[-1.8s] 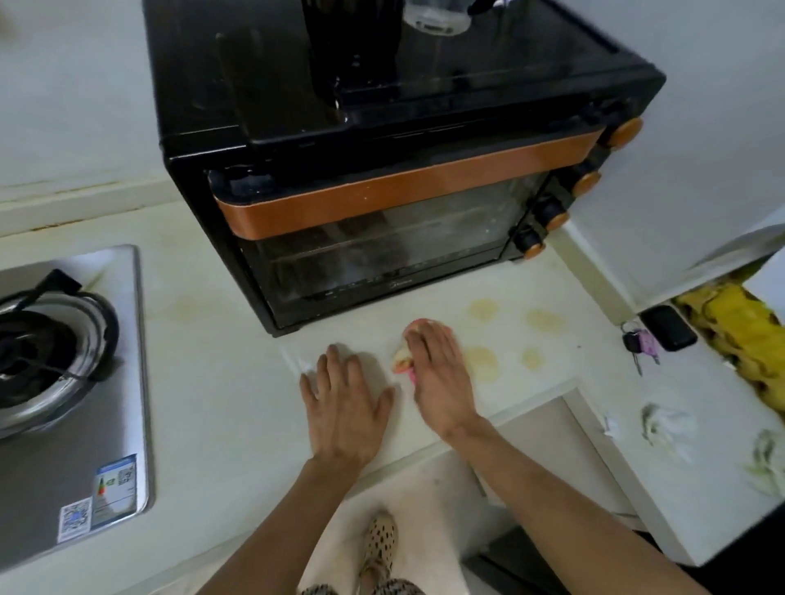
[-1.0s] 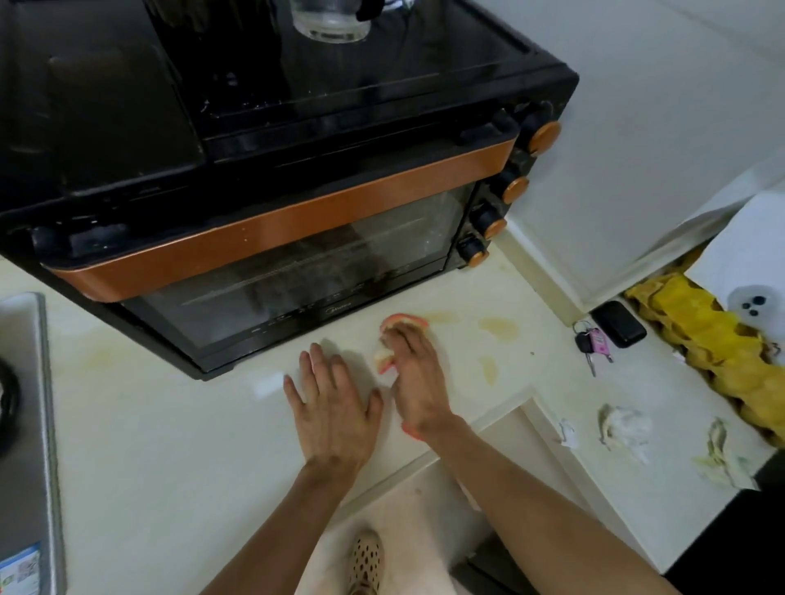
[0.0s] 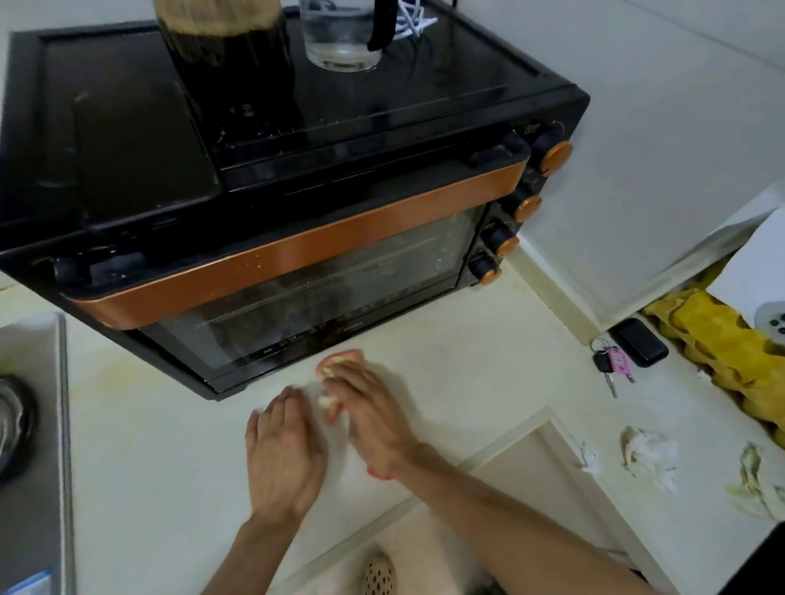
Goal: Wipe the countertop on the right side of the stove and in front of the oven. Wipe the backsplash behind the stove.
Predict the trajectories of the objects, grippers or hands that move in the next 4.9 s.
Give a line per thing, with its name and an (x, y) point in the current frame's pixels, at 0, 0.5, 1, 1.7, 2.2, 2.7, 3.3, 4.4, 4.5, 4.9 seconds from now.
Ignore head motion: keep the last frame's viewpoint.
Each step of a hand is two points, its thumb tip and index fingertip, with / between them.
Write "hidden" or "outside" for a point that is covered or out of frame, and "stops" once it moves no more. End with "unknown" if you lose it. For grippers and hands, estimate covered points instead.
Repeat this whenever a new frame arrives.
yellow rag with pink edging: (343, 386) (445, 330) (213, 436) (105, 460) (138, 448) (109, 367) (130, 341) (65, 348) (56, 349) (53, 273)
left hand: (304, 425)/(302, 400) (247, 459)/(247, 437) (149, 478)/(141, 446) outside/(7, 543) (9, 527)/(32, 487) outside/(17, 417) outside outside outside outside
right hand: (350, 402)/(328, 381) (431, 335)/(435, 315) (186, 476)/(183, 449) (83, 509)/(90, 473) (127, 468)/(126, 422) (99, 432)/(71, 359) (108, 335)/(114, 316) (53, 356)/(50, 347) (61, 347)/(35, 339) (39, 313)/(58, 287)

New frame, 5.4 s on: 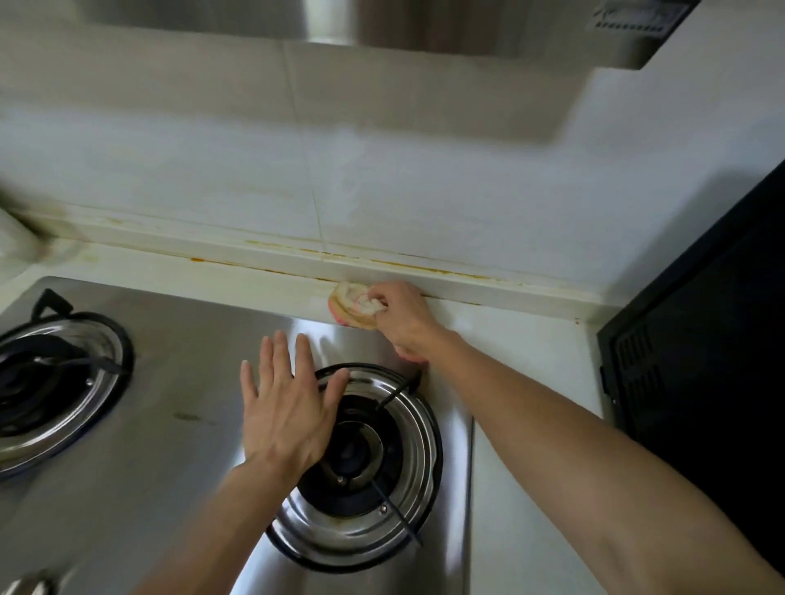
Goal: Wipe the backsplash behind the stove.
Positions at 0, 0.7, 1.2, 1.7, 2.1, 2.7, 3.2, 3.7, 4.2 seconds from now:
yellow rag with pink edging: (361, 308) (404, 289) (338, 287) (347, 287) (283, 273) (184, 259) (208, 268) (69, 235) (167, 248)
left hand: (340, 368)/(299, 333) (340, 366)/(300, 330) (345, 365)/(303, 327) (248, 329)/(232, 310) (140, 306)/(139, 288) (85, 297)/(87, 279) (42, 309)/(41, 313) (32, 275)/(54, 285) (25, 261)/(57, 280)
right hand: (367, 313)/(366, 307) (394, 292)/(410, 274) (345, 295)/(349, 269) (369, 299)/(371, 278) (300, 302)/(295, 280) (196, 296)/(195, 257) (214, 260)/(219, 250) (92, 249)/(77, 219) (166, 270)/(168, 247)

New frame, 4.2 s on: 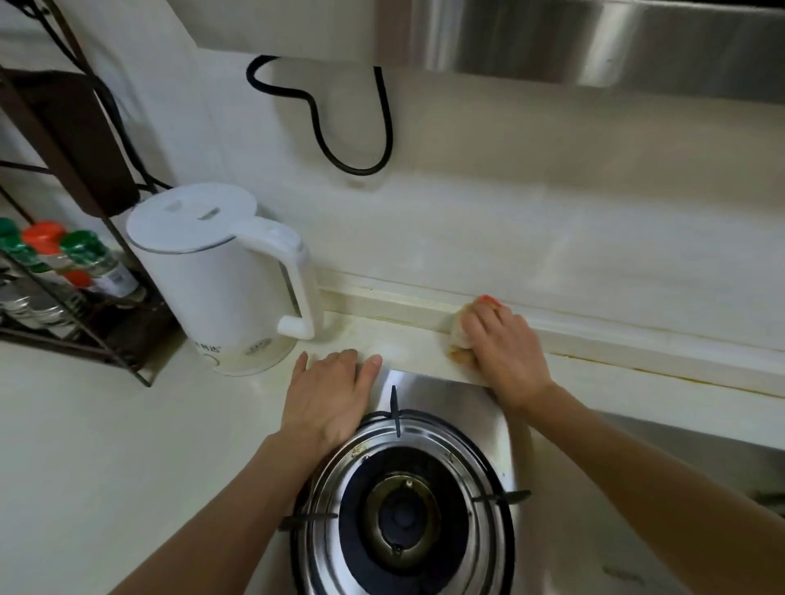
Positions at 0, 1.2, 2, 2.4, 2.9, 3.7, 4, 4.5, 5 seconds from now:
yellow rag with pink edging: (469, 330) (500, 354) (583, 380) (677, 398) (764, 413) outside outside outside outside
left hand: (373, 352)/(365, 369) (404, 367)/(368, 351) (550, 402)/(498, 353) (633, 433)/(572, 381) (695, 447)/(637, 426) (708, 440)/(626, 426) (716, 441)/(633, 431) (714, 439)/(648, 439) (696, 434)/(656, 431)
right hand: (464, 355)/(473, 330) (493, 374)/(483, 358) (587, 390)/(575, 384) (679, 404)/(662, 382) outside/(748, 397) outside outside outside outside

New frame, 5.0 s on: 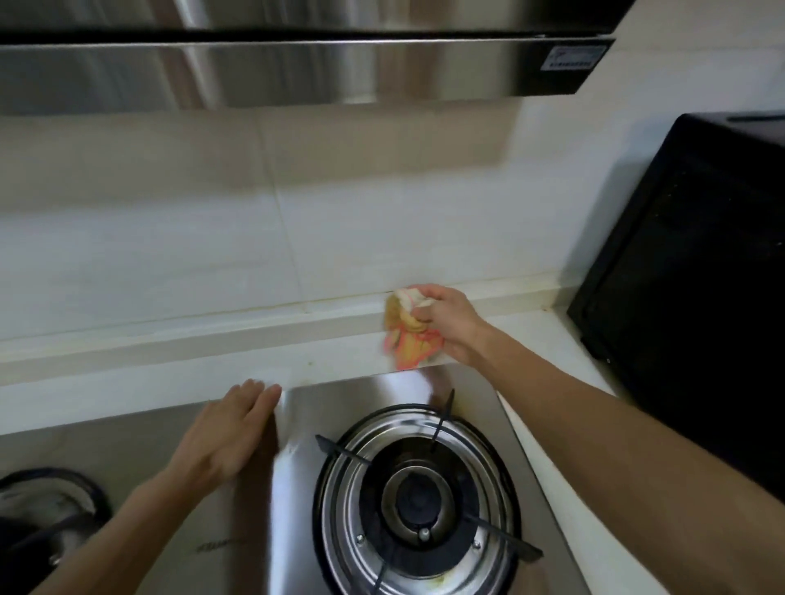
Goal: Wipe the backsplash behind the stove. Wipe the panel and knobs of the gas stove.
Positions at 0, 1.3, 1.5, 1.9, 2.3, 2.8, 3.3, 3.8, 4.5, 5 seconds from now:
yellow rag with pink edging: (411, 328) (125, 563) (202, 510) (235, 422) (161, 487) outside outside outside outside outside
left hand: (271, 392)/(272, 397) (40, 480)/(67, 466) (23, 481)/(44, 477) (18, 495)/(31, 499) (20, 507)/(34, 507) outside outside outside outside outside
right hand: (417, 323)/(404, 302) outside/(63, 571) (196, 574)/(173, 530) (190, 440)/(215, 414) (133, 520)/(144, 481) outside/(116, 592) outside outside outside outside

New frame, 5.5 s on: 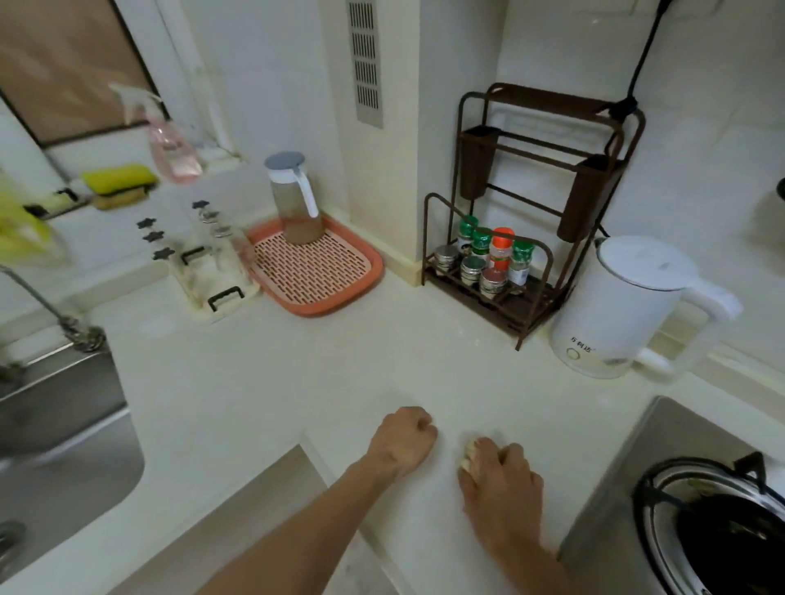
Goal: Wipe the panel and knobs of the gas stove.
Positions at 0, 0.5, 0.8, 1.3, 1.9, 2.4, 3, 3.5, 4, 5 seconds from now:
yellow rag with pink edging: (473, 456) (395, 452) (489, 513) (602, 535) outside outside hidden outside hidden outside
left hand: (428, 426)/(430, 430) (364, 433)/(375, 425) (445, 473)/(454, 456) (556, 528)/(562, 509) outside outside outside outside outside outside
right hand: (461, 495)/(479, 469) (386, 473)/(404, 445) (471, 504)/(490, 511) (601, 572)/(607, 517) outside outside unknown

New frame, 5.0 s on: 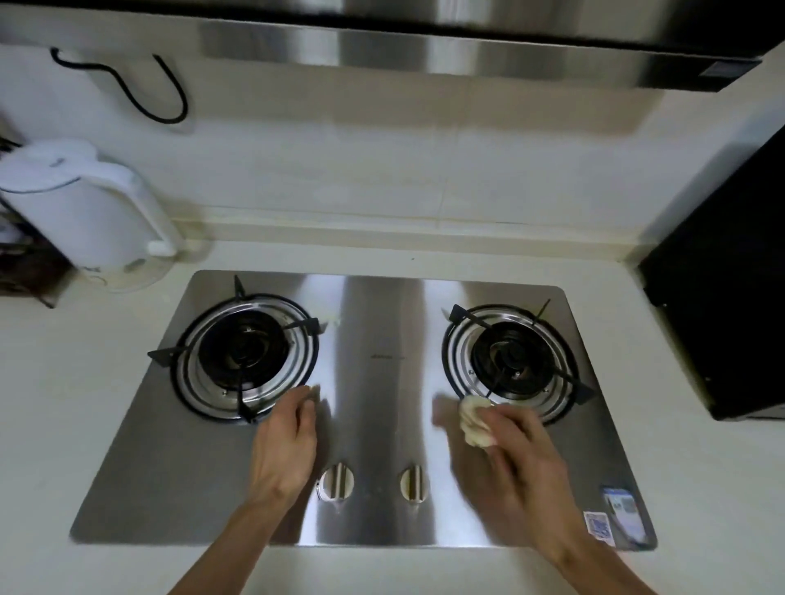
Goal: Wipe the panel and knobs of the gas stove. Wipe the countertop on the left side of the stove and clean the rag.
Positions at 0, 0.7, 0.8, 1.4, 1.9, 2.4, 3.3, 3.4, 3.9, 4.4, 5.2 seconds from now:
yellow rag with pink edging: (478, 422) (319, 306) (304, 300) (358, 311) (426, 256) (324, 262) (371, 234) (381, 235) (314, 294) (345, 401) (267, 523)
left hand: (307, 405)/(318, 391) (272, 342)/(280, 323) (269, 328)/(273, 314) (283, 331)/(286, 323) (291, 325)/(288, 320) (288, 324)/(295, 325) (278, 319)/(290, 310) (271, 318)/(281, 305) (240, 363)/(244, 348) (215, 391)/(225, 369) (187, 526)/(200, 496)
right hand: (491, 444)/(474, 416) (334, 319)/(317, 306) (320, 307)/(300, 296) (374, 318)/(362, 314) (436, 271)/(429, 257) (335, 268)/(324, 261) (385, 249)/(377, 230) (389, 251)/(386, 239) (325, 299)/(315, 288) (336, 380)/(349, 389) (267, 574)/(256, 525)

